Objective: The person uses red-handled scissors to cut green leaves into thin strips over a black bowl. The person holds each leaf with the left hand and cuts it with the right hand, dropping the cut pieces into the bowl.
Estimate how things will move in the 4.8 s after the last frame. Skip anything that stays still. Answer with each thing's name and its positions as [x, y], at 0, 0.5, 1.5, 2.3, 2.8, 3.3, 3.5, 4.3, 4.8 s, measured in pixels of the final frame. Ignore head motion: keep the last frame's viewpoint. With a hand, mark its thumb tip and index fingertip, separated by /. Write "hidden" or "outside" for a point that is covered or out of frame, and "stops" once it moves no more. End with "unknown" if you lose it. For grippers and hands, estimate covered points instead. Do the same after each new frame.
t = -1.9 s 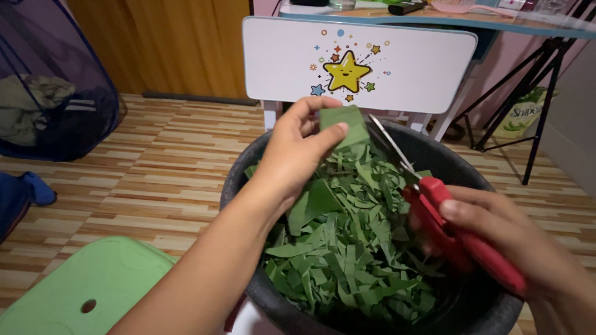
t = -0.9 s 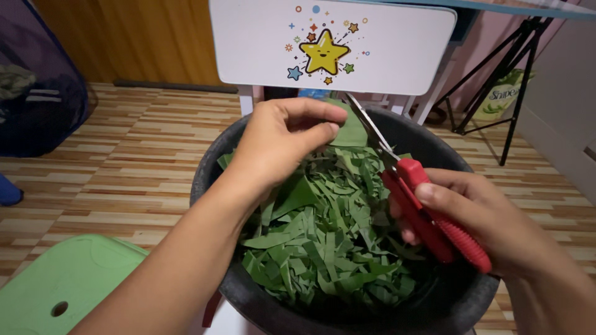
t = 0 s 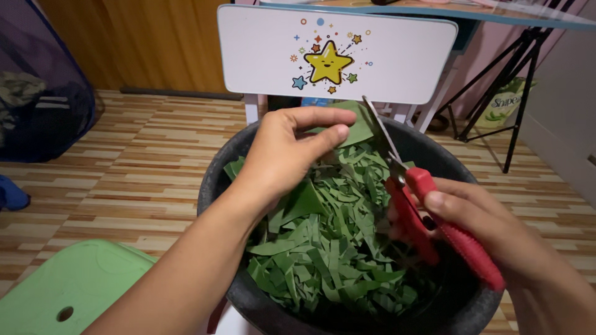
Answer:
light green leaf piece: [354, 124] [352, 124] [356, 128] [342, 119] [354, 132] [352, 130] [360, 133] [341, 126] [353, 138]
left hand: [345, 135]/[351, 120] [343, 134]/[350, 120] [352, 141]/[350, 132] [336, 126]/[347, 115] [352, 137]/[359, 125] [348, 136]/[334, 130] [352, 142]/[340, 134] [336, 129]/[325, 105] [344, 137]/[352, 120]

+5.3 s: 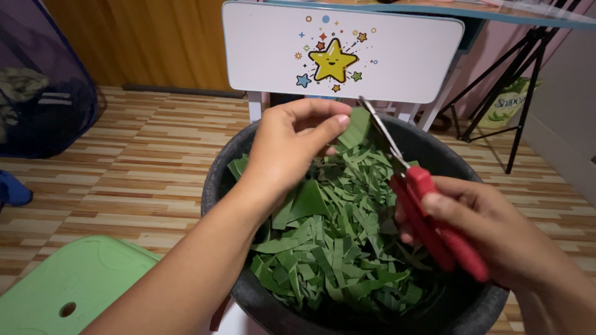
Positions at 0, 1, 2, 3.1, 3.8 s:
left hand: [344, 122]/[348, 114] [348, 134]/[348, 123] [343, 125]/[321, 106] [352, 134]/[353, 118] [350, 133]/[337, 114]

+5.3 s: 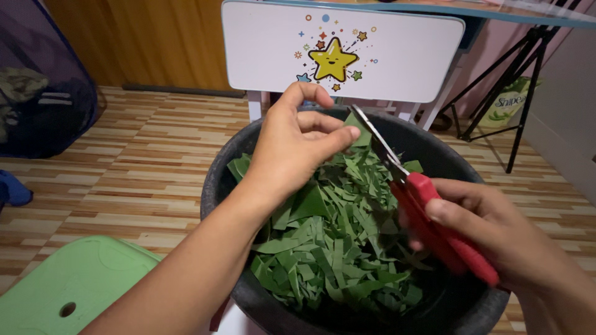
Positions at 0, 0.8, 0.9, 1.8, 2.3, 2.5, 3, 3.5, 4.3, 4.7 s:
light green leaf piece: [358, 130] [355, 134] [355, 135] [350, 127] [341, 112] [344, 114] [349, 121] [350, 118] [344, 120] [343, 114]
left hand: [353, 133]/[330, 107] [352, 134]/[323, 96] [352, 134]/[323, 94] [351, 131]/[321, 103] [339, 119]/[329, 96] [337, 119]/[313, 90] [349, 127]/[324, 95] [346, 124]/[319, 90] [346, 125]/[325, 91] [343, 122]/[341, 103]

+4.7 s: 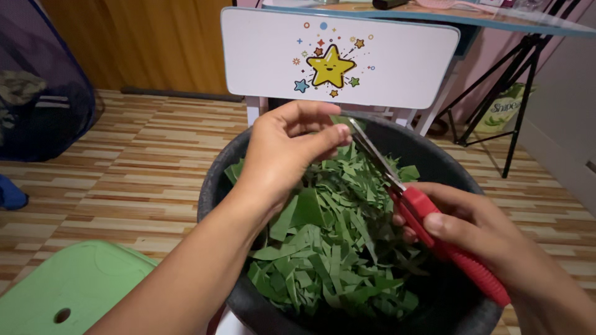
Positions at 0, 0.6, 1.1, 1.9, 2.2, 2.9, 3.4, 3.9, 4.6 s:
red-handled scissors: [411, 199] [409, 197] [411, 197] [412, 200] [409, 198] [429, 183] [441, 179] [409, 186] [432, 162]
dark green leaf piece: [304, 209] [304, 209] [304, 209] [304, 209] [304, 209] hidden hidden [288, 181] [342, 130]
left hand: [341, 131]/[340, 113] [344, 138]/[323, 108] [342, 130]/[308, 108] [343, 129]/[307, 106] [346, 134]/[309, 111] [343, 142]/[349, 135] [290, 262]/[314, 209] [281, 187]/[331, 183] [351, 104]/[372, 114]
right hand: [429, 217]/[407, 202] [418, 211]/[411, 218] [428, 209]/[405, 205] [428, 213]/[404, 211] [425, 210]/[407, 208] [451, 188]/[415, 191] [446, 203]/[410, 184] [400, 212]/[391, 186] [422, 186]/[407, 165]

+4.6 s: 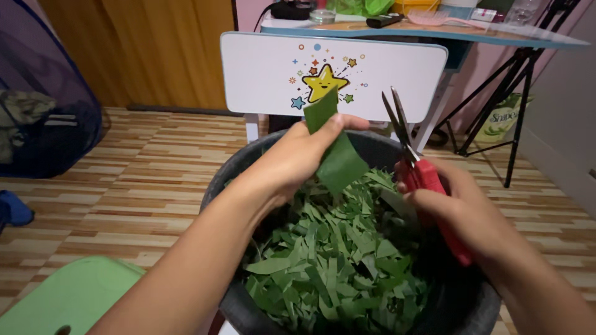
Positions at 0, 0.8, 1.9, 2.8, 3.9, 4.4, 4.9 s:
red-handled scissors: [422, 173] [421, 189] [403, 202] [405, 209] [420, 192] [419, 196] [424, 196]
dark green leaf piece: [334, 144] [338, 146] [349, 143] [349, 158] [346, 132] [366, 146] [363, 141]
left hand: [342, 120]/[363, 129] [331, 152]/[329, 106] [331, 167]/[354, 120] [332, 174]/[364, 133] [337, 146]/[346, 122] [350, 164]/[362, 141] [343, 149]/[354, 137]
right hand: [413, 196]/[399, 177] [408, 214]/[403, 178] [404, 236]/[392, 199] [403, 240]/[396, 222] [416, 221]/[409, 204] [411, 224]/[402, 206] [416, 221]/[410, 214]

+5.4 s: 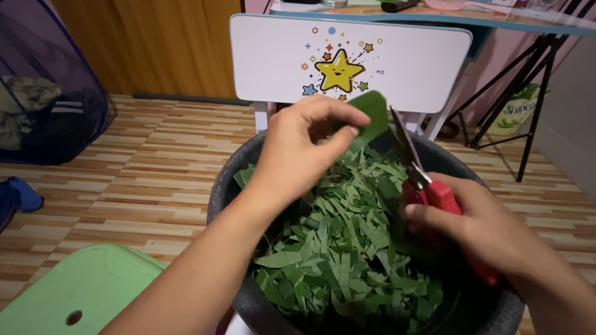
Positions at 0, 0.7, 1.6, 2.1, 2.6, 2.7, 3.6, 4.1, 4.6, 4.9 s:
dark green leaf piece: [368, 117] [372, 130] [361, 114] [373, 133] [363, 120] [363, 117] [376, 132] [369, 126] [373, 134] [367, 136]
left hand: [355, 130]/[365, 119] [359, 136]/[342, 103] [348, 124]/[357, 101] [360, 144]/[368, 123] [351, 131]/[356, 110] [350, 127]/[352, 107] [368, 146]/[371, 133] [354, 133]/[362, 126] [368, 153]/[376, 141] [364, 145]/[350, 114]

